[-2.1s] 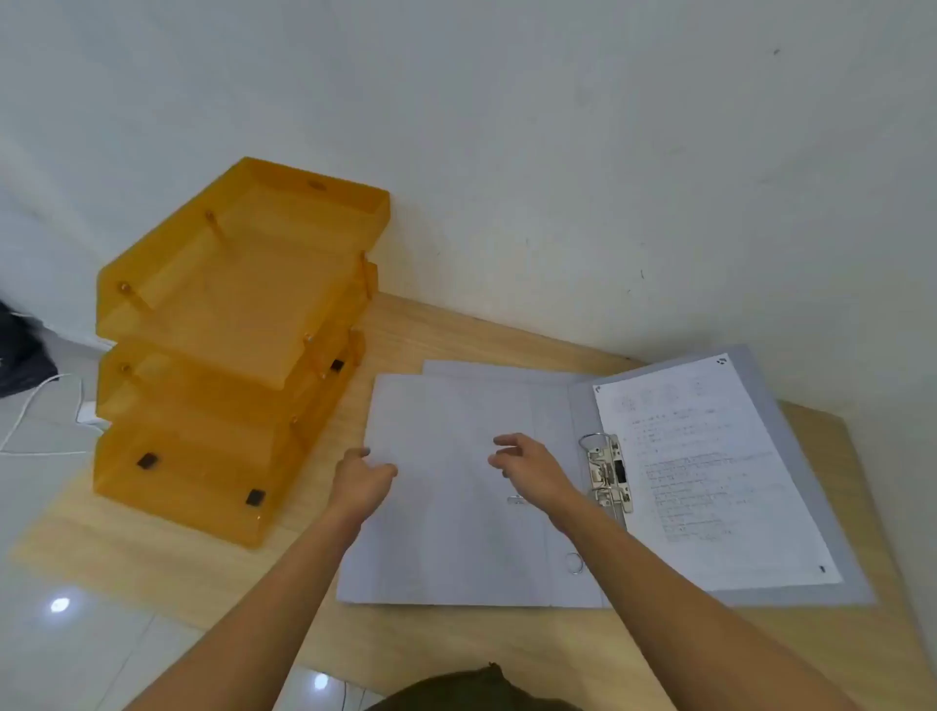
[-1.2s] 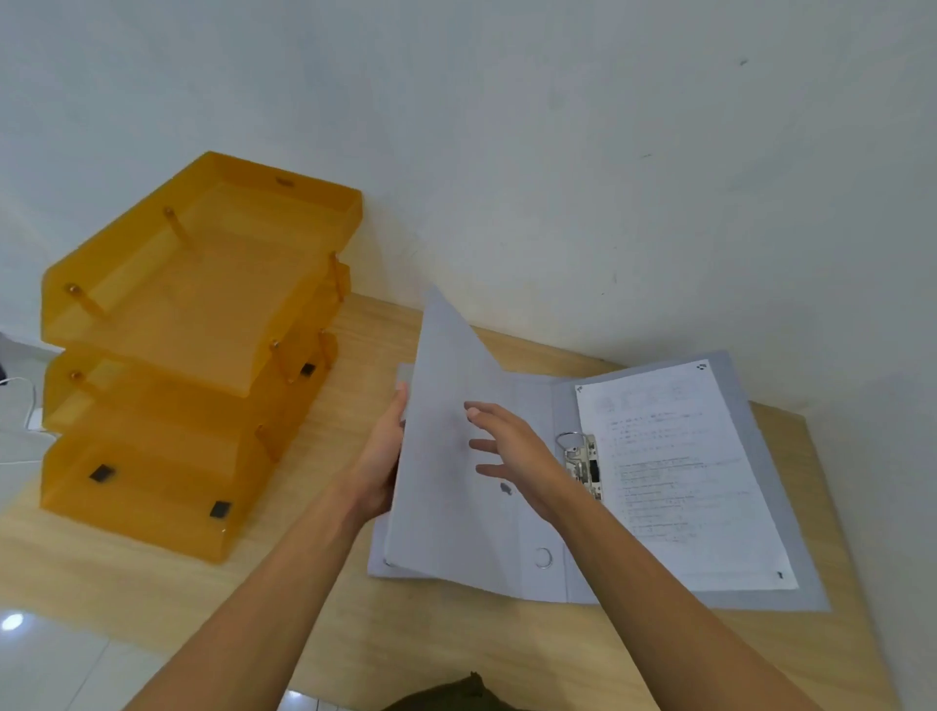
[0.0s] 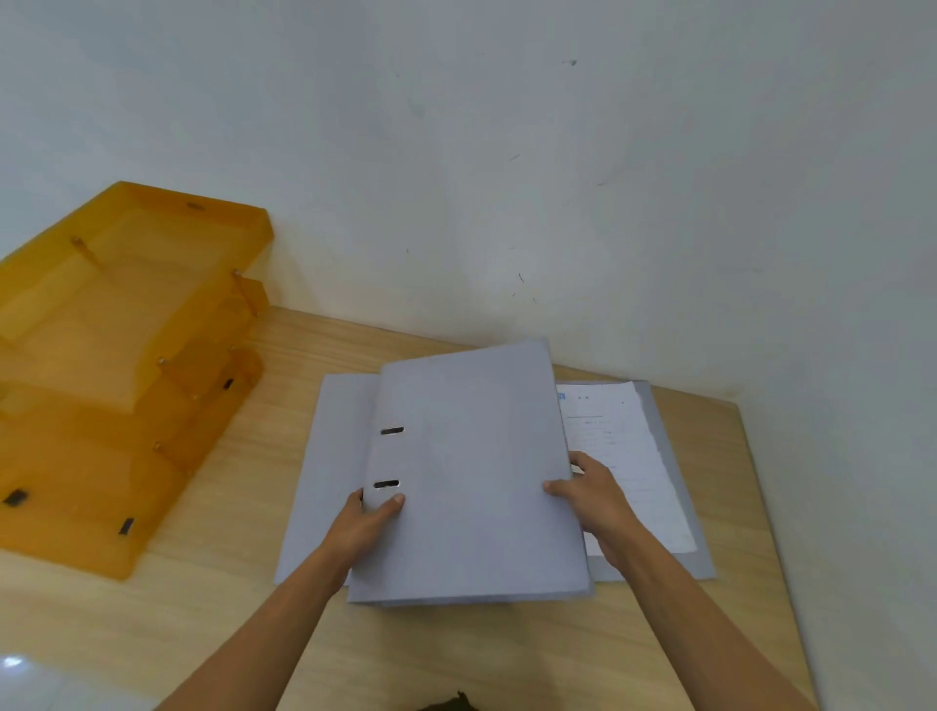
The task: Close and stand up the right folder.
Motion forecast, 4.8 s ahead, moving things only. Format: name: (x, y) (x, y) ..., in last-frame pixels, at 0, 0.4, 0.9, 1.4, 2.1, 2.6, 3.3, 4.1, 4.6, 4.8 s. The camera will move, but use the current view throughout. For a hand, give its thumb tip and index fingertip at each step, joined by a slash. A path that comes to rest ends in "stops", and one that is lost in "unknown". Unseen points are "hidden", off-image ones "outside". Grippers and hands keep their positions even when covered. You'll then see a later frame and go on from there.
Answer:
grey lever arch binder: (471, 476) (473, 481) (479, 485) (507, 466) (701, 365) (760, 436) (813, 466) (803, 431) (804, 424) (827, 434)
left hand: (404, 496)/(391, 494) (418, 502)/(400, 493) (424, 514)/(397, 495) (428, 458)/(448, 466) (738, 464)/(696, 381) (805, 568)/(801, 482) (835, 579)/(812, 484) (854, 541)/(800, 449) (821, 523)/(787, 457) (789, 512)/(773, 472)
right hand: (547, 491)/(549, 465) (551, 495)/(565, 463) (559, 486)/(565, 479) (611, 462)/(606, 458) (670, 523)/(802, 395) (796, 593)/(878, 484) (820, 588)/(824, 566) (808, 569)/(804, 548) (807, 572)/(816, 544) (800, 562)/(805, 541)

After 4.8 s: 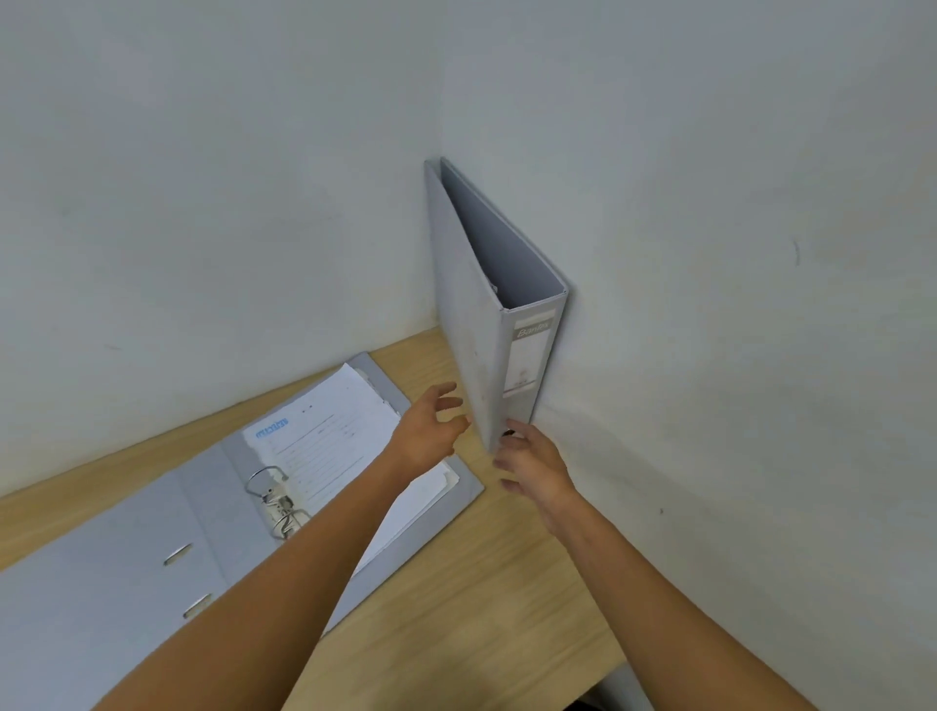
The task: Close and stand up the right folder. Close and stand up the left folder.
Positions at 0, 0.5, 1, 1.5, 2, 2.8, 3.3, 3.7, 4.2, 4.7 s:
grey lever arch binder: (227, 528) (227, 528) (227, 528) (312, 511) (263, 530) (327, 486) (337, 500) (334, 509) (343, 508) (315, 433)
left hand: (469, 416)/(454, 385) (246, 603)/(249, 570) outside outside outside (187, 650)/(141, 613) (234, 632)/(201, 611) (219, 603)/(200, 598) (174, 573)/(240, 572) (235, 538)/(245, 494)
right hand: (498, 450)/(505, 423) (321, 578)/(321, 553) outside/(155, 702) outside/(79, 689) outside (295, 552)/(299, 519) (348, 568)/(368, 489) (298, 601)/(298, 518) (266, 571)/(312, 504) (193, 502)/(244, 458)

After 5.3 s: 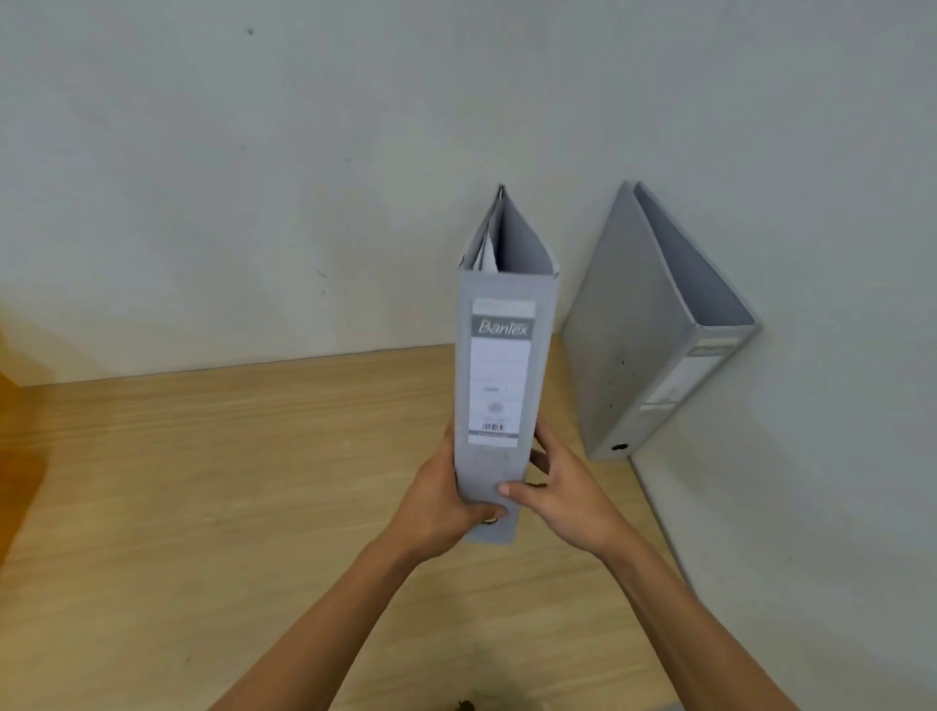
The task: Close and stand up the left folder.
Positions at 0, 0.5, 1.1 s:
grey lever arch binder: (502, 367) (546, 368) (601, 328)
left hand: (500, 514)/(486, 423) (547, 493)/(542, 444) (579, 435)/(553, 365)
right hand: (497, 488)/(512, 400) (575, 480)/(575, 423) (608, 427)/(609, 433)

